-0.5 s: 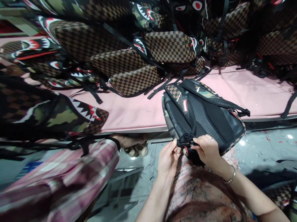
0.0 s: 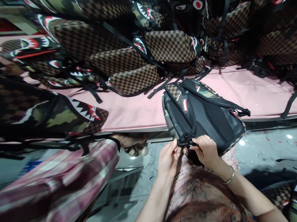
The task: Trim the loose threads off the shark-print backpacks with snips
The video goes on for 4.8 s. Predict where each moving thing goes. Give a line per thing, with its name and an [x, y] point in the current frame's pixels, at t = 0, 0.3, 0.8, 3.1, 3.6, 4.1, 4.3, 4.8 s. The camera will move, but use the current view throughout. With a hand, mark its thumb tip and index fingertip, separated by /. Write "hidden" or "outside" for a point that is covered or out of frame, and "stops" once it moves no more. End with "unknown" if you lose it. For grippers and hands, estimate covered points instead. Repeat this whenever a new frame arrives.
checkered camo backpack with black padded back: [203, 117] [203, 118] [202, 117] [192, 111] [183, 108] stops
thread snips with red ribbon: [191, 143] [191, 143] [195, 143] [249, 124] [211, 139] [210, 140] [216, 128] [212, 127]
right hand: [192, 146]/[191, 143] [192, 147]/[191, 142] [195, 144]/[194, 142] [235, 127]/[238, 122] [199, 141]/[203, 133] [200, 140]/[202, 131] [214, 132]/[212, 126] [213, 129]/[215, 130]

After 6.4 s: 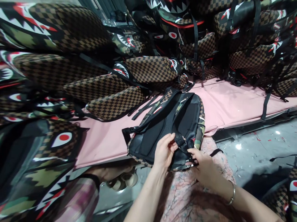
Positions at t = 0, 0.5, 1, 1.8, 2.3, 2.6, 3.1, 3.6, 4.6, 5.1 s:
thread snips with red ribbon: [193, 162] [196, 143] [196, 139] [198, 143] [197, 145] [201, 146] [206, 140] [202, 153] [204, 146] [193, 152]
left hand: [178, 135]/[176, 140] [180, 138]/[178, 141] [182, 138]/[183, 143] [183, 147]/[185, 147] [185, 148]/[186, 149] [186, 148]/[188, 150] [187, 147]/[188, 149] [187, 150]/[183, 146] [182, 149]/[178, 143] [178, 156]/[174, 148]
right hand: [189, 162]/[188, 154] [198, 144]/[196, 141] [194, 145]/[192, 141] [200, 145]/[197, 143] [203, 147]/[201, 149] [205, 146]/[204, 150] [207, 142]/[205, 142] [193, 157]/[195, 158] [197, 151]/[196, 150] [184, 155]/[180, 152]

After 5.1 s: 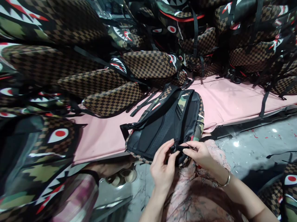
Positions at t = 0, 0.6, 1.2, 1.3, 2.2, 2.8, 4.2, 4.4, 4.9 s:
thread snips with red ribbon: [192, 148] [189, 148] [193, 151] [191, 155] [183, 146] [190, 146] [191, 150] [197, 149] [198, 147]
left hand: [177, 151]/[173, 143] [171, 153]/[170, 153] [179, 132]/[175, 139] [174, 130]/[174, 134] [172, 147]/[174, 145] [173, 145]/[171, 151] [186, 154]/[184, 153] stops
right hand: [183, 150]/[179, 148] [184, 148]/[184, 149] [189, 147]/[187, 146] [188, 148]/[185, 146] [179, 148]/[180, 147] [184, 150]/[186, 148] [196, 152]/[193, 150] [196, 153]/[193, 150] [196, 150]/[194, 149]

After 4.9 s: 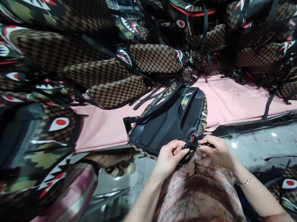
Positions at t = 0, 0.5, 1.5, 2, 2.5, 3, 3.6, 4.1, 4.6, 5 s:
thread snips with red ribbon: [202, 144] [202, 139] [190, 147] [197, 136] [203, 149] [198, 148] [198, 146] [198, 146] [197, 146] [195, 145]
left hand: [190, 150]/[187, 149] [189, 148]/[186, 148] [184, 141]/[182, 150] [187, 144]/[187, 147] [185, 145]/[186, 144] [186, 146]/[185, 146] [185, 142]/[180, 150] stops
right hand: [200, 147]/[198, 146] [200, 141]/[198, 141] [192, 144]/[187, 146] [192, 135]/[191, 141] [200, 151]/[197, 148] [200, 151]/[197, 148] [201, 150]/[199, 145] [199, 152]/[197, 145] stops

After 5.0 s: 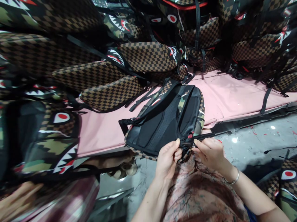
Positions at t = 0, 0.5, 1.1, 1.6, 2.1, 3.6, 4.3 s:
thread snips with red ribbon: [192, 144] [191, 149] [208, 156] [208, 154] hidden [196, 150] [199, 140]
left hand: [181, 140]/[177, 149] [183, 140]/[183, 146] [173, 137]/[168, 146] [168, 138]/[167, 140] [196, 174]/[203, 168] [189, 159]/[192, 159] [188, 157]/[192, 156]
right hand: [194, 150]/[193, 142] [191, 146]/[185, 143] [198, 153]/[198, 159] [203, 156]/[204, 158] unknown

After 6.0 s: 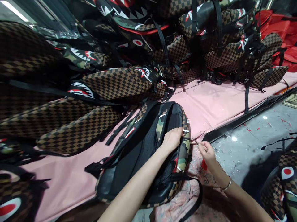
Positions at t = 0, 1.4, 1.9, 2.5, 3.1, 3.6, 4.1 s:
checkered camo backpack with black padded back: [145, 154] [160, 151] [157, 152] [188, 143] [186, 146] [186, 145] [183, 146]
thread snips with red ribbon: [198, 142] [205, 148] [198, 154] [224, 126] [147, 149] [144, 151] [145, 151]
right hand: [199, 145]/[198, 145] [206, 147]/[204, 148] [198, 149]/[197, 153] [217, 128]/[215, 128] [147, 151]/[151, 147] [146, 152]/[149, 148] [147, 151]/[149, 149]

